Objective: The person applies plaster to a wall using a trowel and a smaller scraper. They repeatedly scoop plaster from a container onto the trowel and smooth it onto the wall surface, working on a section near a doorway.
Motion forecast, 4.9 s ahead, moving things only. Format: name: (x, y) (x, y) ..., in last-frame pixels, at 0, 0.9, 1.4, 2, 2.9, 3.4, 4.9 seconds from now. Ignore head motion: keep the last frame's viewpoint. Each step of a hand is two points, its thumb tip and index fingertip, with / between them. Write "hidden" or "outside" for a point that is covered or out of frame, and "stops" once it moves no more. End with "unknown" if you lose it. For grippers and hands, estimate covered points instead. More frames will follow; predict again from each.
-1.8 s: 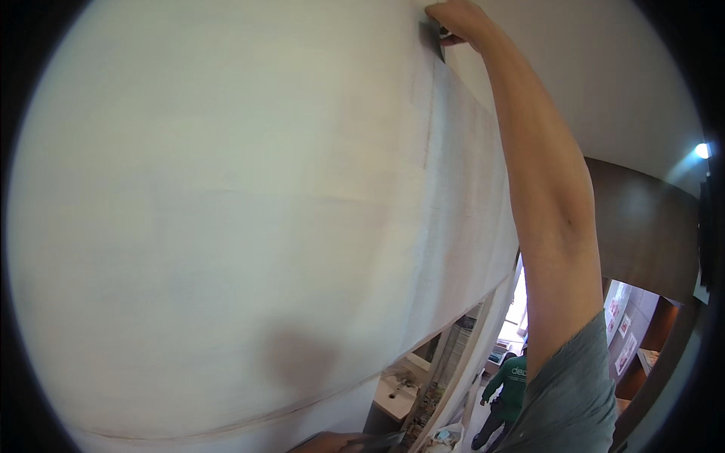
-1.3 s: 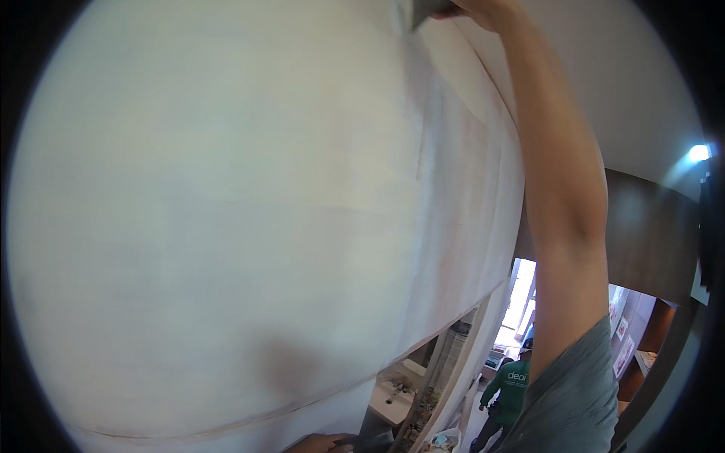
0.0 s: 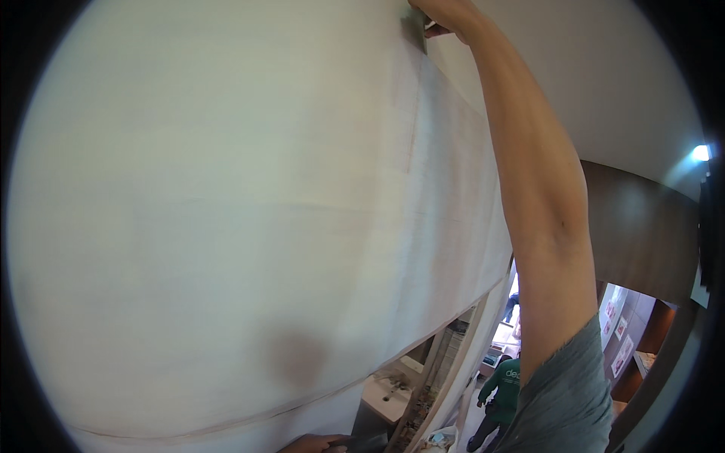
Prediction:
flat metal scraper: (421, 31) (493, 85) (478, 99) (387, 20) (379, 374) (409, 6) (413, 401)
flat metal scraper: (365, 443) (361, 446) (362, 441) (357, 432) (358, 430) outside outside
left hand: (345, 450)/(354, 443) (347, 451)/(354, 445) (343, 450)/(351, 445) (342, 438)/(342, 432) outside/(318, 403) outside outside
right hand: (418, 2)/(422, 12) (487, 73)/(486, 77) (476, 85)/(475, 93) outside/(398, 8) (392, 385)/(377, 387) (426, 20)/(412, 11) (421, 406)/(402, 395)

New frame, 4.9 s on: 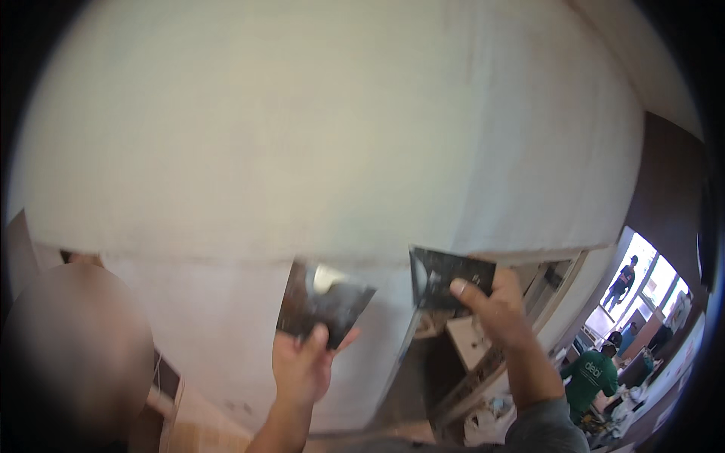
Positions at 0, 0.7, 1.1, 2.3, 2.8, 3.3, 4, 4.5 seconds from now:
flat metal scraper: (450, 280) (451, 300) (583, 27) outside outside outside (571, 31) outside
flat metal scraper: (323, 304) (388, 293) (374, 310) hidden hidden hidden hidden hidden
left hand: (315, 325)/(318, 291) (371, 312)/(395, 296) (369, 318)/(374, 308) (358, 337)/(370, 332) (362, 330)/(374, 327) (359, 338)/(367, 338) stops
right hand: (454, 286)/(444, 271) (466, 295)/(455, 285) (584, 18)/(584, 21) outside outside outside (566, 23)/(572, 31) outside

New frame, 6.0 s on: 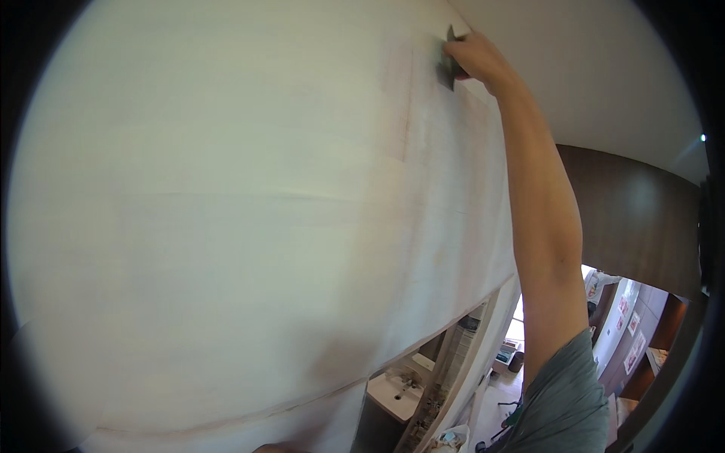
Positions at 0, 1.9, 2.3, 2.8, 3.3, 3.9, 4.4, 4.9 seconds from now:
flat metal scraper: (452, 61) (417, 392) outside (407, 452) (410, 452) (408, 440) outside outside
left hand: outside outside/(303, 440) outside outside outside outside outside/(324, 448) outside
right hand: (444, 47)/(450, 57) (428, 395)/(417, 383) outside (415, 452)/(400, 441) (413, 451)/(398, 431) (407, 448)/(409, 423) outside/(377, 451) outside/(401, 443)

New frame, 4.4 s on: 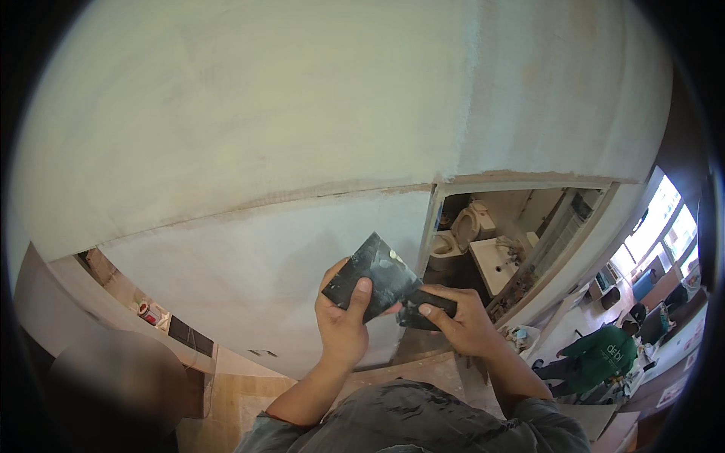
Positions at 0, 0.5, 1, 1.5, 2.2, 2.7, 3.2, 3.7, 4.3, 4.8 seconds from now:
flat metal scraper: (425, 309) (431, 301) hidden hidden hidden outside (389, 316) (365, 338) (406, 326) (438, 381)
flat metal scraper: (372, 279) (369, 278) (301, 319) (285, 308) (296, 312) (302, 320) (350, 312) (327, 296) (379, 328) (415, 354)
left hand: (367, 280)/(362, 258) (360, 294)/(374, 286) (298, 339)/(292, 316) (282, 335)/(274, 312) (296, 340)/(285, 321) (297, 324)/(295, 302) (333, 303)/(355, 281) (308, 293)/(325, 287) (374, 323)/(378, 317) (411, 329)/(424, 335)
right hand: (426, 309)/(418, 288) (445, 306)/(432, 280) unknown

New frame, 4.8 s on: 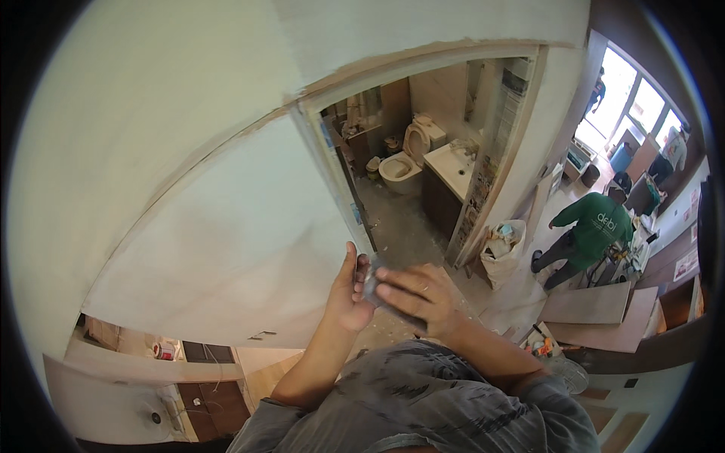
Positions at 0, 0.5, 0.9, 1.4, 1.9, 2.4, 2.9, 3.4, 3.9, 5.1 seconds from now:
flat metal scraper: (385, 294) (463, 214) (437, 275) (424, 261) (454, 231) (449, 249) (451, 251) (439, 293) (464, 253) (464, 236)
flat metal scraper: (367, 274) (418, 271) (408, 244) (390, 232) (397, 253) (402, 256) (407, 254) (423, 264) (395, 237) (402, 264)
left hand: (352, 249)/(368, 251) (409, 254)/(414, 269) (399, 229)/(405, 240) (386, 223)/(382, 227) (395, 245)/(390, 246) (395, 247)/(393, 238) (405, 245)/(403, 238) (424, 255)/(423, 247) (395, 238)/(392, 229) (394, 252)/(402, 272)
right hand: (395, 304)/(382, 284) (478, 206)/(463, 212) (441, 257)/(428, 261) (427, 274)/(425, 254) (456, 240)/(462, 226) (436, 257)/(433, 245) (437, 259)/(432, 243) (431, 282)/(432, 281) (469, 267)/(471, 248) (468, 238)/(466, 224)

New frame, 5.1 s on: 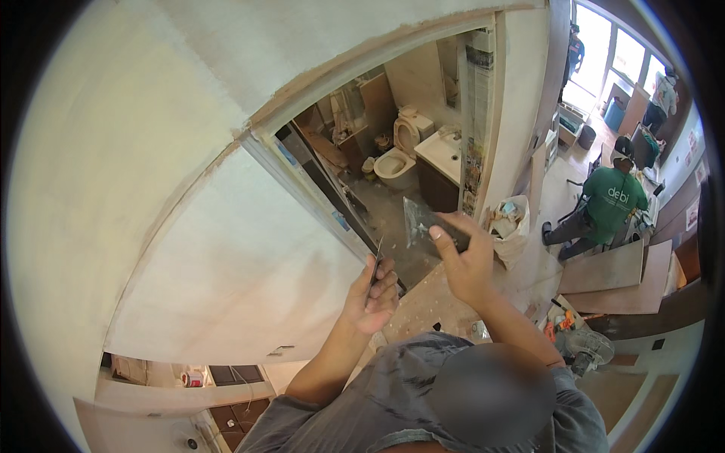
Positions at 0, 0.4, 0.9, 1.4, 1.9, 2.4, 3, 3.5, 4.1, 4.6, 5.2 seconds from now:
flat metal scraper: (432, 229) (410, 254) (430, 234) (436, 286) (453, 247) (438, 260) (434, 271) (437, 275) (444, 265) (444, 264) (374, 194)
flat metal scraper: (376, 266) (366, 261) (377, 273) (396, 283) (367, 261) (367, 257) (385, 280) (390, 283) (396, 283) (399, 278) (422, 313)
left hand: (366, 256)/(376, 275) (356, 247)/(361, 247) (366, 258)/(372, 257) (386, 267)/(399, 271) (365, 255)/(361, 254) (365, 263)/(351, 251) (402, 280)/(394, 253) (409, 283)/(401, 257) (417, 280)/(406, 253) (418, 277)/(408, 251) (431, 285)/(436, 282)
right hand: (435, 231)/(433, 216) (438, 269)/(420, 256) (437, 240)/(432, 228) (431, 254)/(424, 260) (447, 240)/(441, 232) (439, 257)/(436, 240) (432, 273)/(420, 248) (435, 274)/(421, 247) (442, 264)/(431, 237) (440, 264)/(429, 235) (381, 189)/(363, 146)

